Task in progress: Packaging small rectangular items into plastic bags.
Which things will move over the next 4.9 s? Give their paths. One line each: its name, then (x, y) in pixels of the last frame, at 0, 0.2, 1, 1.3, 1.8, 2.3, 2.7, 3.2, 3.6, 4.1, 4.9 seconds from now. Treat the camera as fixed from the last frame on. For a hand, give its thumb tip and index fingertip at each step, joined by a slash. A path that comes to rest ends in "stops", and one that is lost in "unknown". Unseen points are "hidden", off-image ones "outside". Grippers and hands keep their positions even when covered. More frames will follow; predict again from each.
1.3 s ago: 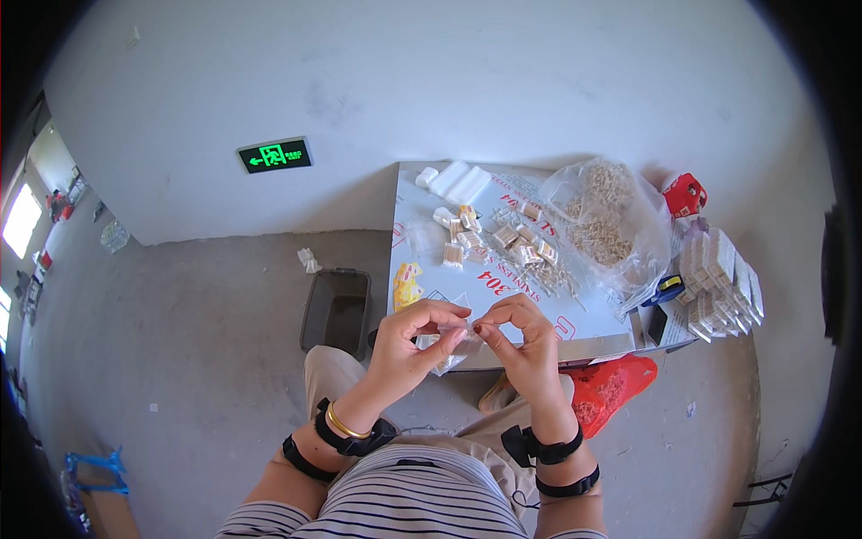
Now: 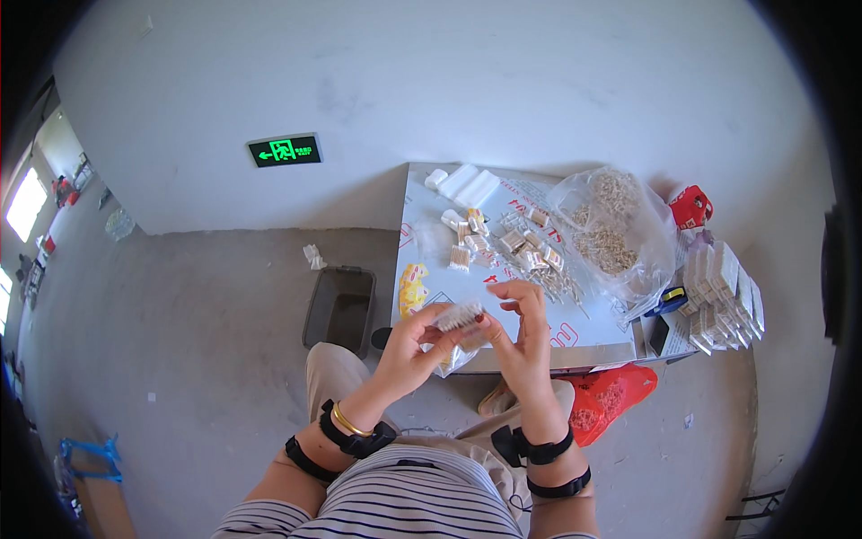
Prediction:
small packet of cotton swabs: (463, 326) (468, 332) (486, 314) (470, 336) hidden hidden hidden hidden hidden hidden hidden
clear plastic zip bag: (451, 356) (451, 356) (451, 356) (451, 338) (446, 337) (430, 338) (433, 345) (457, 356) (450, 354) (458, 350) (464, 350)
left hand: (458, 335)/(457, 314) (459, 330)/(461, 319) (441, 301)/(443, 300) (444, 345)/(443, 327) (441, 346)/(443, 309) (447, 354)/(447, 313) (441, 354)/(439, 311) (431, 375)/(424, 345) (454, 379)/(429, 346) (417, 324)/(433, 337) (455, 333)/(439, 331)
right hand: (481, 319)/(488, 309) (479, 323)/(483, 318) (495, 319)/(497, 308) (477, 336)/(479, 333) (444, 328)/(451, 327) (445, 361)/(438, 353) (447, 365)/(448, 360) (447, 365)/(455, 355) (444, 365)/(440, 355) (498, 335)/(481, 343) (467, 338)/(464, 337)

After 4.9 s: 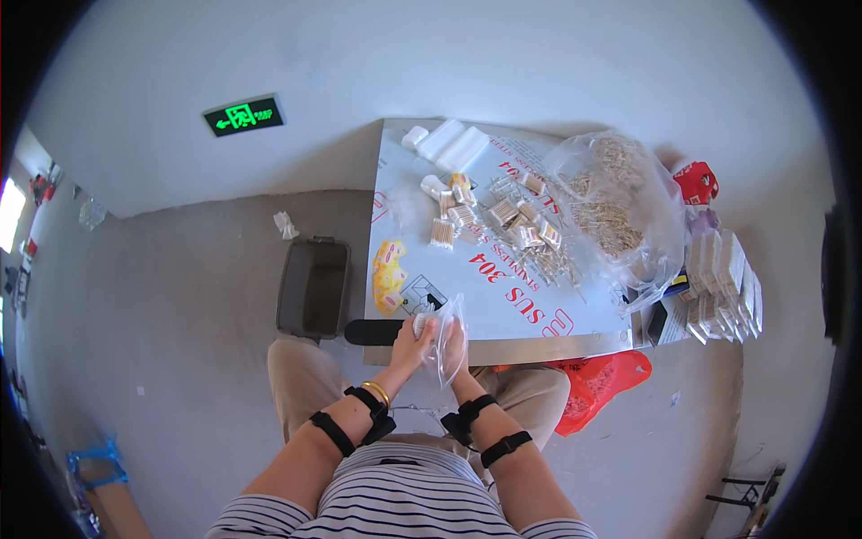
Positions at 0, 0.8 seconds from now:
clear plastic zip bag: (442, 340) (428, 354)
left hand: (431, 322)/(414, 315) (425, 279)/(420, 262)
right hand: (445, 324)/(441, 320) (466, 262)/(475, 245)

